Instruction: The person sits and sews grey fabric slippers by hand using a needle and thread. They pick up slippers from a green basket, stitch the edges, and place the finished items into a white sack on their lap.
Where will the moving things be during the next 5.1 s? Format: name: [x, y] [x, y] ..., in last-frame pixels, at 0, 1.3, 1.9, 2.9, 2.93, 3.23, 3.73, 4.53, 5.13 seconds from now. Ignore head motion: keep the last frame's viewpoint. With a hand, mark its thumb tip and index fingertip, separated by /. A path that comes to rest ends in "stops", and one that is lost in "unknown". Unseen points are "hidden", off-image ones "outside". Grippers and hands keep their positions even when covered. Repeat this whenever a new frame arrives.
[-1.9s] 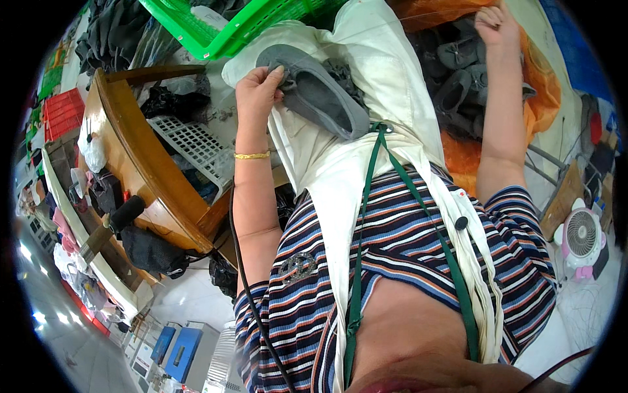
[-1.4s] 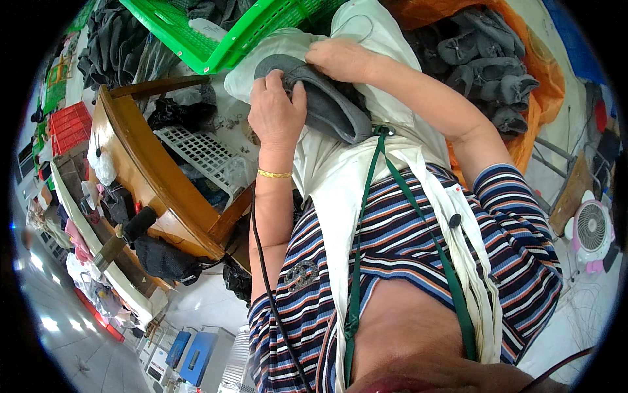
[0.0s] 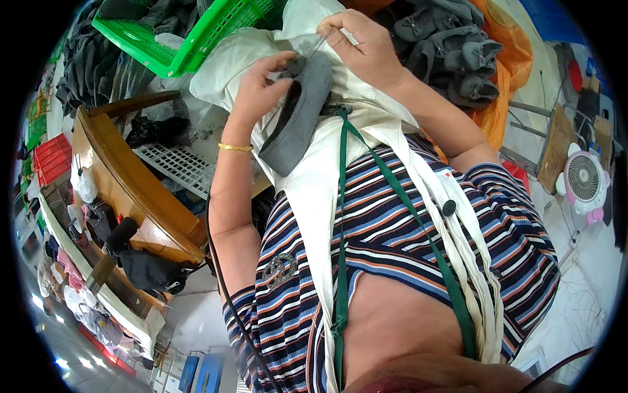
grey fabric slipper with bow: [297, 111] [299, 125] [304, 110] [295, 103] [295, 102] [292, 106] [291, 108] [297, 126] [302, 118]
sewing needle with thread: [327, 34] hidden [437, 36] [540, 38] [543, 38] [563, 66] [328, 46] hidden hidden
left hand: [288, 74]/[289, 57] [296, 81]/[298, 85] [286, 85]/[288, 92] [290, 67]/[277, 59] [290, 61]/[277, 54] [303, 66]/[295, 80] [279, 79]/[283, 85] [287, 87]/[289, 90] [292, 90]/[289, 91]
right hand: [322, 37]/[324, 35] [299, 78]/[297, 77] [445, 34]/[448, 40] [536, 46]/[531, 37] [547, 49]/[542, 37] [573, 75]/[565, 62] [332, 50]/[330, 45] [286, 61]/[286, 64] [433, 3]/[434, 9]

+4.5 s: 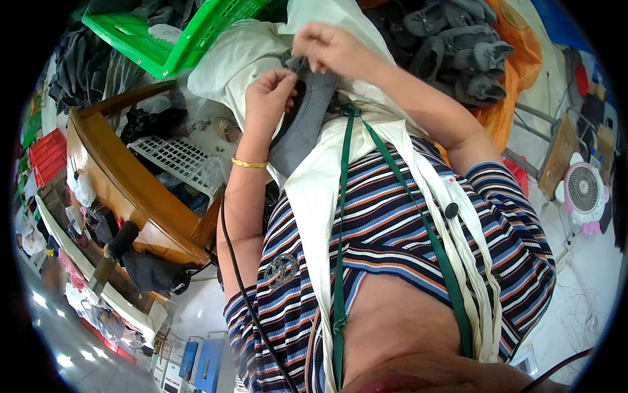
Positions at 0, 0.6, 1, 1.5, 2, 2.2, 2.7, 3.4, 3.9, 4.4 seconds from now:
grey fabric slipper with bow: [303, 118] [308, 110] [307, 107] [309, 108] [313, 108] [300, 110] [296, 114] [299, 116] [301, 119] [296, 116]
left hand: [294, 77]/[296, 79] [300, 80]/[296, 81] [308, 78]/[300, 82] [312, 75]/[305, 79] [308, 75]/[304, 77] [298, 72]/[293, 73] [289, 73]/[289, 73] [290, 76]/[293, 78] [292, 76]/[295, 78] [281, 71]/[286, 70]
right hand: [298, 49]/[297, 52] [450, 4]/[451, 10] outside outside outside [366, 31]/[359, 23] [321, 102]/[335, 85] [318, 81]/[321, 70] [315, 79]/[320, 70] [321, 109]/[319, 92]

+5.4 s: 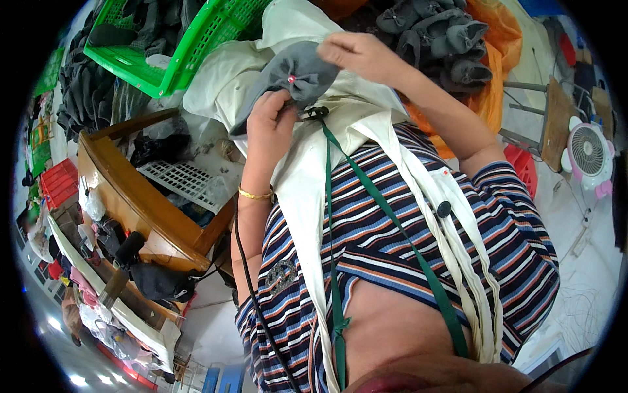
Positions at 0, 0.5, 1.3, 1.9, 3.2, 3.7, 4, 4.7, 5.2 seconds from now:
grey fabric slipper with bow: [287, 83] [288, 90] [288, 33] [336, 29] hidden hidden hidden hidden hidden
sewing needle with thread: hidden hidden hidden hidden hidden hidden hidden [303, 109] [303, 129]
small grey bow with pink bead: hidden hidden hidden hidden hidden [261, 86] [276, 108] [290, 122] [304, 138]
left hand: [294, 106]/[291, 100] [286, 100]/[287, 98] [247, 27]/[282, 5] [378, 105]/[366, 52] [270, 69]/[259, 66] [257, 97]/[247, 93] [271, 114]/[255, 96] [285, 133]/[278, 122] [293, 144]/[289, 135]
right hand: [324, 51]/[329, 54] [315, 73]/[329, 76] [309, 31]/[287, 49] [369, 29]/[330, 42] [338, 48]/[329, 54] [285, 68]/[290, 97] [283, 95]/[292, 96] [306, 105]/[300, 102] [315, 125]/[306, 125]

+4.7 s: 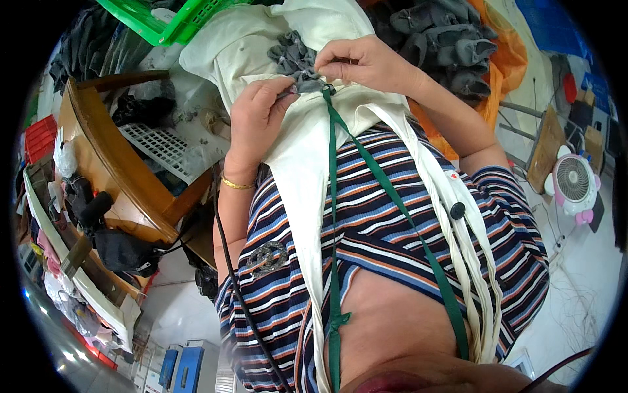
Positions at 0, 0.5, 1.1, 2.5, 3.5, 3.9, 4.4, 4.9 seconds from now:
sewing needle with thread: [320, 76] [315, 96] [316, 98] hidden hidden hidden [486, 2] hidden
small grey bow with pink bead: [302, 86] [314, 105] [313, 105] [326, 121] [317, 102] [291, 86] [265, 54] [351, 19]
left hand: [293, 98]/[290, 84] [300, 110]/[300, 99] [303, 111]/[301, 99] [315, 123]/[314, 116] [315, 106]/[314, 99] [303, 89]/[299, 76] [267, 58]/[266, 51] [338, 13]/[333, 8]
right hand: [325, 72]/[317, 68] [329, 95]/[318, 93] [331, 97]/[319, 97] [333, 115]/[328, 114] [320, 91]/[305, 76] [306, 100]/[299, 95] [512, 3]/[515, 15] [357, 21]/[358, 13]

